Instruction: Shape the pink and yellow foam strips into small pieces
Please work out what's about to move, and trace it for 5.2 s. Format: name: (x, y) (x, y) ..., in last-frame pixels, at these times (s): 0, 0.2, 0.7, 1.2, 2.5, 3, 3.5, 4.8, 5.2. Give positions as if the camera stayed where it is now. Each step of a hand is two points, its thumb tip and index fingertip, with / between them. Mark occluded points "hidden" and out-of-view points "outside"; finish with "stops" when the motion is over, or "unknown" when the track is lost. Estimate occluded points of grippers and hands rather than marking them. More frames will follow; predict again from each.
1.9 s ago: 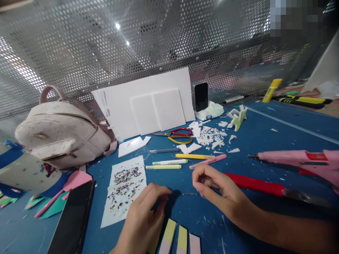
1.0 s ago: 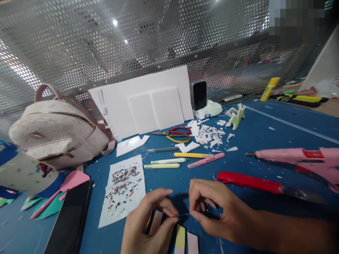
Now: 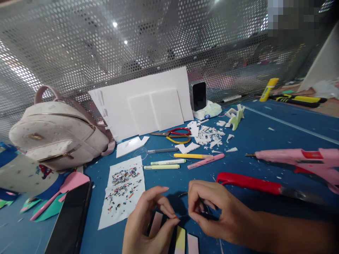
thin clear beaded string: (184, 216) (184, 216) (184, 217) (188, 229) (186, 191) stops
left hand: (172, 213)/(167, 189) (173, 211)/(166, 189) (173, 214)/(167, 192) (185, 227)/(178, 202) (197, 245)/outside unknown
right hand: (194, 213)/(195, 216) (194, 212)/(195, 216) (194, 214)/(195, 218) (194, 224)/(193, 227) (197, 231)/(197, 232) (195, 235)/(197, 242) (194, 235)/(197, 241) (190, 189)/(193, 195) (190, 189)/(194, 196)

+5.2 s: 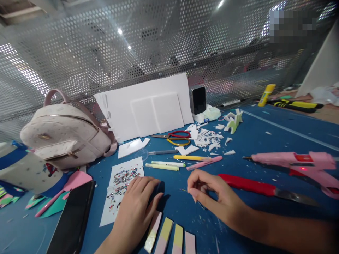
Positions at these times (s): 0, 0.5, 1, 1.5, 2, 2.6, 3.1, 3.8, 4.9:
thin clear beaded string: (184, 190) (184, 190) (183, 191) (183, 191) (183, 197) (181, 215) (180, 213) (181, 211) (185, 191)
left hand: (157, 192)/(163, 184) (149, 189)/(158, 181) (151, 191)/(161, 178) (150, 185)/(159, 173) (162, 196)/(163, 178) (167, 211)/(168, 192) (166, 209)/(168, 191) (167, 211)/(167, 191) (187, 233)/(182, 206)
right hand: (188, 188)/(191, 195) (188, 188)/(191, 195) (187, 190)/(190, 197) (186, 191)/(189, 197) (186, 198)/(188, 201) (190, 213)/(189, 215) (188, 210)/(189, 213) (190, 210)/(189, 213) (188, 230)/(185, 233)

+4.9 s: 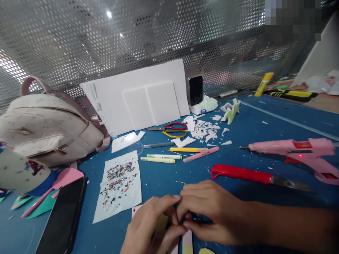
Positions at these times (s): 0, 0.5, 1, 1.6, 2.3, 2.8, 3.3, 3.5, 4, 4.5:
thin clear beaded string: (182, 183) (182, 182) (185, 190) (188, 202) (204, 189) (227, 182) (224, 181) (219, 193) (185, 191) (184, 194)
left hand: (185, 227)/(179, 199) (181, 220)/(177, 205) (171, 215)/(179, 220) (167, 212)/(179, 215) (171, 196)/(178, 194) (205, 168)/(213, 168) (206, 170)/(210, 173) (184, 167)/(187, 169) (168, 194)/(173, 193) (171, 197)/(176, 201)
right hand: (185, 223)/(182, 227) (190, 217)/(189, 222) (190, 213)/(187, 218) (186, 194)/(187, 198) (194, 167)/(197, 169) (213, 151)/(215, 154) (211, 149)/(213, 151) (204, 161)/(205, 164) (191, 188)/(194, 190) (192, 194)/(194, 196)

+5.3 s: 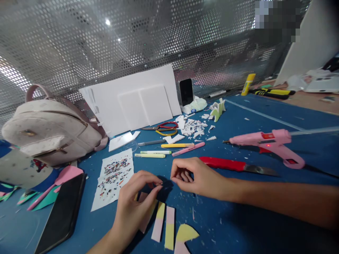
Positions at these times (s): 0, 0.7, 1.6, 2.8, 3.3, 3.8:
thin clear beaded string: (168, 181) (170, 191) (163, 184) (161, 208) hidden hidden
left hand: (158, 183)/(162, 186) (168, 188)/(165, 193) (155, 183)/(157, 192) (134, 190)/(136, 199) (140, 170)/(142, 175) (133, 167)/(134, 163)
right hand: (174, 180)/(175, 181) (175, 191)/(174, 193) (171, 184)/(170, 188) (125, 187)/(131, 185) (52, 241)/(48, 245) (69, 190)/(74, 191)

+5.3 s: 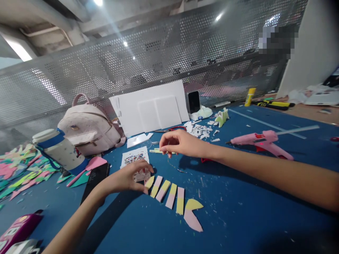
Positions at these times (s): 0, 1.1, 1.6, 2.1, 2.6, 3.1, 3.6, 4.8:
thin clear beaded string: (173, 164) (153, 155) (153, 155) (156, 154) (161, 146) (159, 155) (158, 156) (163, 167)
left hand: (152, 189)/(155, 174) (171, 174)/(169, 176) (171, 176)/(172, 173) (176, 177)/(175, 166) (170, 166)/(172, 159) (170, 168)/(174, 163) (169, 168)/(175, 165) (169, 166)/(177, 169)
right hand: (160, 151)/(162, 152) (160, 137)/(163, 140) (160, 140)/(163, 142) (161, 136)/(165, 138) (165, 135)/(166, 136) (162, 147)/(161, 148) (162, 151)/(162, 153) (158, 165)/(160, 164)

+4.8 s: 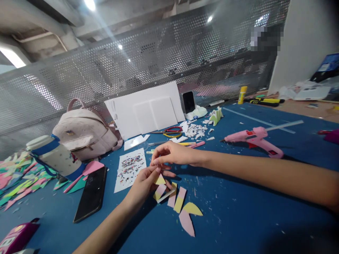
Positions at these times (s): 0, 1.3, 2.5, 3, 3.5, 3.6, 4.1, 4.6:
left hand: (164, 167)/(173, 169) (165, 175)/(165, 160) (166, 176)/(167, 159) (165, 176)/(166, 159) (165, 174)/(166, 161) (164, 174)/(165, 161) (158, 178)/(161, 163) (160, 176)/(162, 157)
right hand: (153, 166)/(155, 166) (151, 158)/(152, 158) (153, 156)/(153, 157) (154, 158)/(153, 158) (155, 167)/(153, 169) (155, 168)/(152, 170) (155, 166)/(153, 168) (155, 164)/(153, 165)

